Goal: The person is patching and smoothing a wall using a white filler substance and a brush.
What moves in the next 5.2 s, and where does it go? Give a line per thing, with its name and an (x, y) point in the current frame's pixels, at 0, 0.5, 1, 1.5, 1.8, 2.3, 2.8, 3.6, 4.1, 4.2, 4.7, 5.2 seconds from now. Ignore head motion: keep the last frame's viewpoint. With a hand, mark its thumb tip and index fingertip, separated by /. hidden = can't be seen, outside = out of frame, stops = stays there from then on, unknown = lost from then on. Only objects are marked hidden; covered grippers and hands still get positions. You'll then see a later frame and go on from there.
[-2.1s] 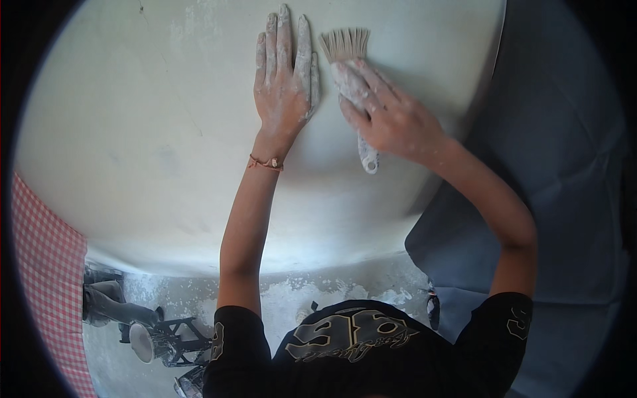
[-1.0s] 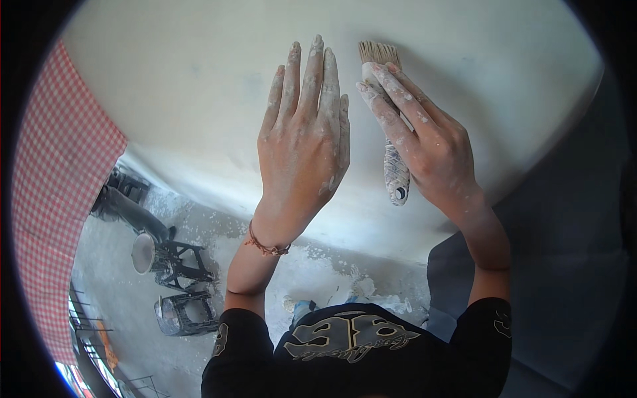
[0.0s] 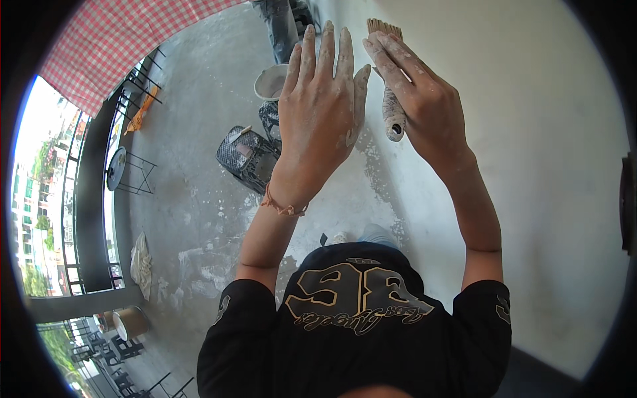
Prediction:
paint brush with white-crusted handle: (391, 80) (303, 38) (282, 26) (274, 38) (282, 40) (302, 70) (305, 78) (307, 77) (303, 86) (306, 83) (302, 81) (303, 88)
left hand: (364, 78)/(346, 40) (286, 41)/(271, 21) (262, 26)/(252, 9) (259, 36)/(252, 24) (272, 45)/(267, 37) (294, 71)/(294, 68) (293, 78)/(292, 79) (287, 86)/(289, 82) (289, 92)/(291, 85) (289, 93)/(291, 85) (288, 97)/(292, 91) (288, 100)/(291, 94)
right hand: (388, 76)/(371, 47) (301, 41)/(284, 23) (284, 28)/(262, 12) (271, 42)/(258, 33) (281, 43)/(272, 37) (306, 72)/(302, 71) (305, 78)/(307, 78) (306, 79)/(306, 80) (299, 91)/(300, 90) (303, 85)/(303, 82) (296, 82)/(305, 84) (298, 87)/(303, 90)

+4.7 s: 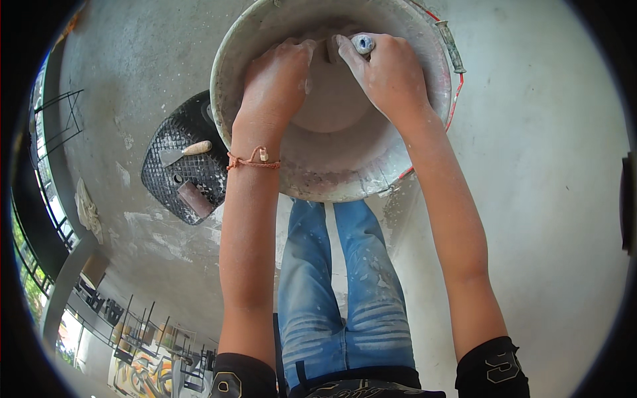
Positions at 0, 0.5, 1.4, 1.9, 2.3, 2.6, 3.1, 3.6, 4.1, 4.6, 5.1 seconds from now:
paint brush with white-crusted handle: (351, 46) (345, 58) (344, 71) (339, 82) (320, 90) (340, 81) (337, 74) (324, 82) (323, 89) (329, 86) (325, 91)
left hand: (293, 67)/(307, 49) (292, 72)/(302, 55) (288, 85)/(296, 65) (291, 80)/(297, 63) (288, 82)/(295, 63) (287, 83)/(293, 63) (279, 87)/(292, 59) (286, 87)/(293, 68) (287, 91)/(294, 68) (282, 102)/(287, 92) (288, 100)/(293, 87)
right hand: (336, 44)/(354, 53) (332, 54)/(338, 59) (328, 81)/(348, 84) (329, 87)/(345, 86) (308, 104)/(320, 101) (340, 83)/(350, 88) (334, 81)/(345, 78) (326, 86)/(310, 74) (329, 89)/(308, 79) (340, 92)/(319, 78) (335, 94)/(321, 84)

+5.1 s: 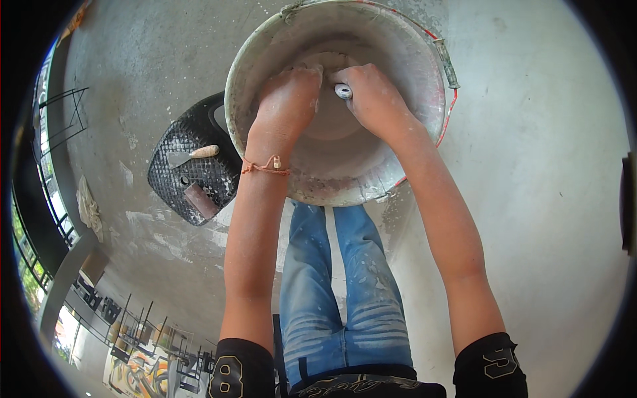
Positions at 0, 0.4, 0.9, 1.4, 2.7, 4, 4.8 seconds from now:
paint brush with white-crusted handle: (340, 87) (346, 72) (348, 65) (354, 53) (360, 65) (361, 50) (352, 59)
left hand: (303, 93)/(309, 80) (298, 97)/(302, 92) (301, 99)/(307, 93) (304, 95)/(311, 90) (310, 100)/(316, 93) (308, 91)/(312, 85) (318, 87)/(311, 82)
right hand: (350, 90)/(337, 79) (342, 80)/(334, 72) (348, 69)/(331, 53) (345, 53)/(342, 44) (352, 65)/(358, 52) (361, 45)/(356, 41) (346, 59)/(346, 48)

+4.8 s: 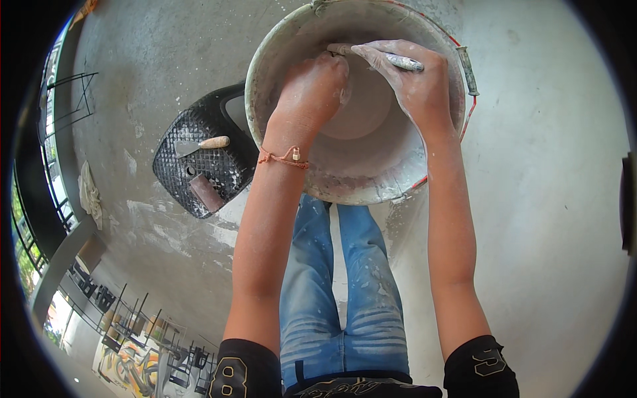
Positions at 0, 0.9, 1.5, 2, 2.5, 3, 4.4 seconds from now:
paint brush with white-crusted handle: (374, 56) (368, 63) (371, 61) (396, 61) (393, 58) (395, 52) (374, 61)
left hand: (336, 82)/(329, 77) (322, 86)/(320, 84) (321, 88)/(322, 88) (322, 95)/(323, 89) (322, 92)/(323, 89) (327, 90)/(328, 86) (325, 100)/(323, 99)
right hand: (369, 55)/(369, 45) (368, 67)/(365, 55) (362, 60)/(361, 48) (384, 47)/(383, 33) (380, 46)/(380, 32) (392, 41)/(389, 36) (366, 56)/(369, 53)

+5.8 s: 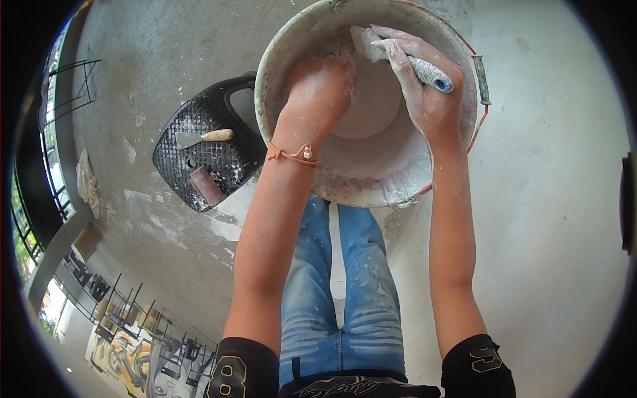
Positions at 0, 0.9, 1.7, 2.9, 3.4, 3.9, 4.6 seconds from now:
paint brush with white-crusted handle: (394, 56) (416, 52) (412, 54) (404, 56) (401, 58) (403, 57) (391, 71)
left hand: (337, 82)/(337, 77) (351, 82)/(353, 61) (355, 71)/(349, 48) (345, 78)/(346, 48) (348, 77)/(349, 51) (348, 81)/(358, 46) (336, 86)/(337, 77)
right hand: (390, 51)/(386, 41) (413, 40)/(412, 40) (408, 44)/(406, 45) (402, 49)/(400, 51) (400, 50)/(400, 50) (398, 48)/(398, 49) (385, 66)/(387, 67)

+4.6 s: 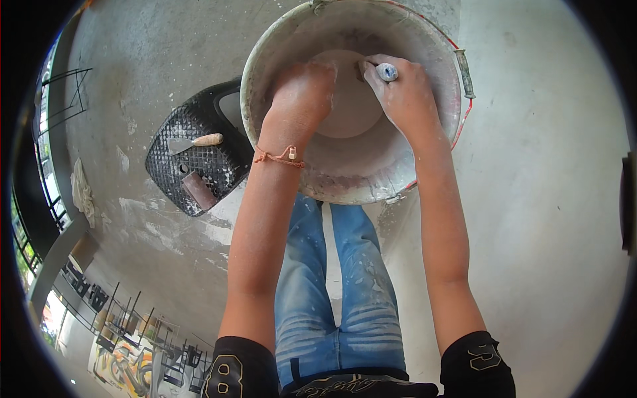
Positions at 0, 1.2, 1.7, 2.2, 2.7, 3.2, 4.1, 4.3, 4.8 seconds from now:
paint brush with white-crusted handle: (375, 71) (384, 62) (382, 61) stops
left hand: (322, 88)/(323, 79) (307, 92)/(309, 90) (306, 90)/(308, 89) (310, 89)/(310, 85) (322, 90)/(321, 88) (328, 87)/(328, 84) (314, 90)/(312, 88) (314, 91)/(313, 88) (327, 91)/(333, 88)
right hand: (369, 66)/(371, 67) (383, 50)/(380, 47) (379, 49)/(376, 47) (377, 50)/(378, 51) (381, 48)/(382, 48) stops

